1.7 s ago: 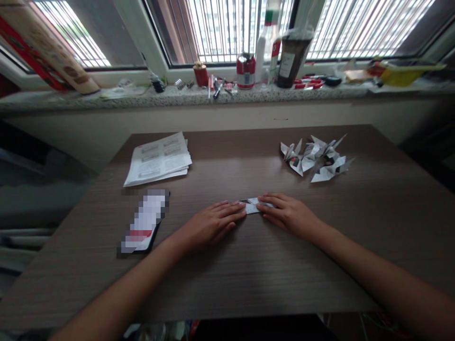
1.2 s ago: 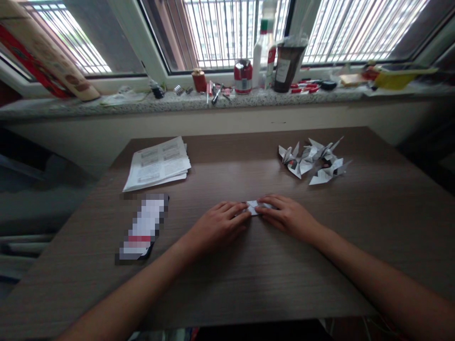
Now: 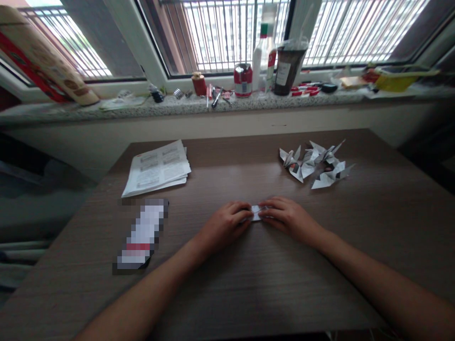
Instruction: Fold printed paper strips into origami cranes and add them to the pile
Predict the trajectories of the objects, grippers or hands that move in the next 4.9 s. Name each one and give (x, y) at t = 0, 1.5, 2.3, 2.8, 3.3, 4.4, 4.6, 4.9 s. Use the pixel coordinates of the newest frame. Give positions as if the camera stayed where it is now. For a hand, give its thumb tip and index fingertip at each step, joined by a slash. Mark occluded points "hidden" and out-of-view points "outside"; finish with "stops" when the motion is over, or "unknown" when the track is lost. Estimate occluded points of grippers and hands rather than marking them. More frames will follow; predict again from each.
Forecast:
left hand: (250, 222)/(254, 217) (251, 221)/(256, 215) (251, 220)/(256, 216) (251, 219)/(256, 217) (248, 213)/(250, 210) stops

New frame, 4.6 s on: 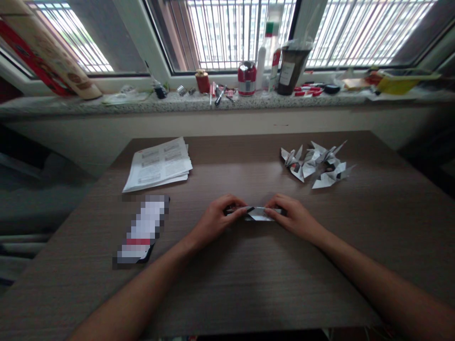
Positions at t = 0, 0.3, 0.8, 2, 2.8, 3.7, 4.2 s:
folded printed paper: (258, 214) (257, 215) (258, 212) (258, 213) (259, 218) (259, 221) (260, 224)
left hand: (247, 210)/(247, 209) (247, 209)/(248, 210) (245, 206)/(245, 206) (244, 206)/(242, 211) (249, 212)/(247, 214) (250, 217)/(249, 220) (254, 222)/(252, 223)
right hand: (266, 211)/(267, 214) (265, 214)/(264, 215) (268, 210)/(267, 214) (270, 210)/(271, 215) (268, 213)/(268, 217) (265, 217)/(267, 221) (262, 220)/(265, 224)

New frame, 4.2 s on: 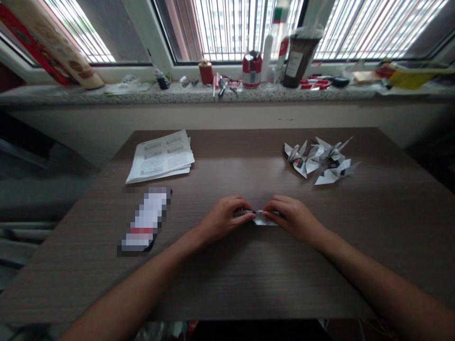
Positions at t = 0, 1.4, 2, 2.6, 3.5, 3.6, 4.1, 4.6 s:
folded printed paper: (261, 218) (261, 218) (264, 207) (261, 208) (257, 208) stops
left hand: (255, 216)/(253, 217) (251, 211)/(251, 215) (249, 207)/(252, 196) (249, 209)/(251, 208) (252, 211)/(252, 207) (251, 211)/(252, 208) (252, 214)/(253, 212) (250, 222)/(255, 212)
right hand: (264, 214)/(266, 218) (263, 217)/(264, 218) (269, 205)/(267, 209) (270, 206)/(264, 204) (262, 208)/(262, 208) (262, 210)/(262, 209) (263, 214)/(259, 212) (265, 220)/(257, 213)

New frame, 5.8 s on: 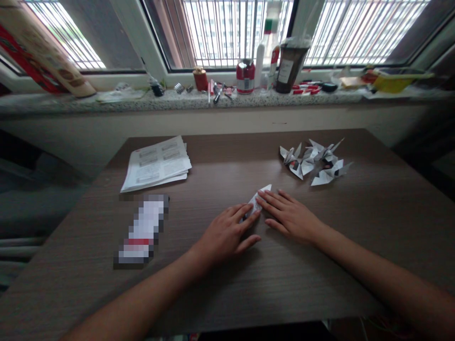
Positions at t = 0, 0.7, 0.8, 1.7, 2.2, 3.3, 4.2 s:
folded printed paper: (256, 203) (257, 203) (256, 203) (254, 206) (255, 209) (259, 226) (254, 231)
left hand: (259, 239)/(260, 214) (262, 237)/(263, 213) (261, 235)/(263, 213) (242, 211)/(249, 201) (244, 212)/(251, 204) (250, 209)/(245, 206) (246, 201)/(244, 203)
right hand: (265, 223)/(256, 199) (266, 204)/(257, 185) (266, 204)/(256, 185) (259, 211)/(256, 200) (257, 210)/(255, 204) (253, 207)/(252, 208) (247, 216)/(252, 216)

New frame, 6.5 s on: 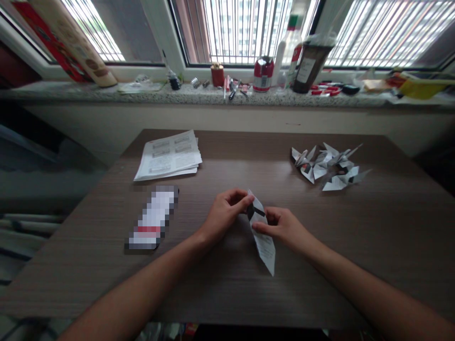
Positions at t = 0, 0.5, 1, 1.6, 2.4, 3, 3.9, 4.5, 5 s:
folded printed paper: (262, 232) (264, 233) (264, 234) (265, 234) (266, 235) (267, 238) stops
left hand: (255, 198)/(254, 202) (255, 199)/(256, 202) (255, 198)/(251, 204) (253, 195)/(252, 202) (260, 204)/(257, 214) (258, 201)/(257, 209) (256, 198)/(255, 208) (254, 198)/(253, 204) (253, 197)/(252, 203)
right hand: (252, 226)/(254, 224) (254, 217)/(257, 222) stops

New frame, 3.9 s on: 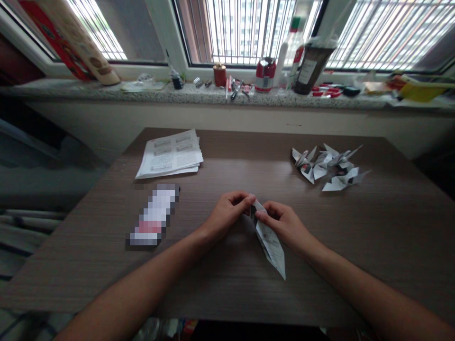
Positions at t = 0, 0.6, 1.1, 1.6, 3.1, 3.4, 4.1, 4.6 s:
folded printed paper: (268, 238) (268, 237) (267, 238) (268, 232) (275, 219) (274, 219) (266, 213) (266, 214)
left hand: (256, 197)/(255, 207) (255, 197)/(253, 203) (253, 196)/(252, 202) (258, 200)/(256, 201) (269, 250)/(281, 232) (268, 250)/(280, 233) (265, 240)/(274, 217) (265, 241)/(274, 218)
right hand: (255, 214)/(259, 219) (256, 214)/(260, 219) (255, 215)/(258, 219) (260, 208)/(261, 211) (280, 214)/(270, 195) (281, 207)/(270, 193) (275, 211)/(264, 196) (272, 218)/(261, 198)

